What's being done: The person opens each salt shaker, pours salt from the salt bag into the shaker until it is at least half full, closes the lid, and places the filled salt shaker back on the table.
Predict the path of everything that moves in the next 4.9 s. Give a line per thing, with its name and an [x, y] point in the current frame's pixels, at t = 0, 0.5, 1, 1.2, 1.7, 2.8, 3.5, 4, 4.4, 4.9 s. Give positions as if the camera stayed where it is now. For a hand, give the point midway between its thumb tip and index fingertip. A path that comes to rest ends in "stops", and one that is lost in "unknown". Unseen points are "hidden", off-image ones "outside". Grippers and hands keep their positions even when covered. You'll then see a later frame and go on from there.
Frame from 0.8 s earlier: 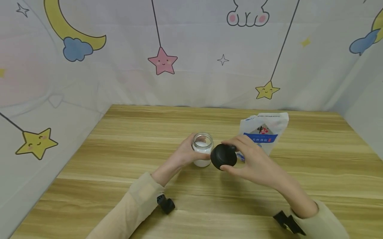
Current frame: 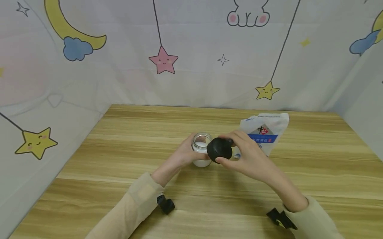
black salt shaker lid: [220, 150] [217, 146] [214, 143] [212, 142] [210, 140] [206, 139] stops
right hand: [214, 148] [211, 144] [208, 141] [207, 140] [205, 138] [200, 137] stops

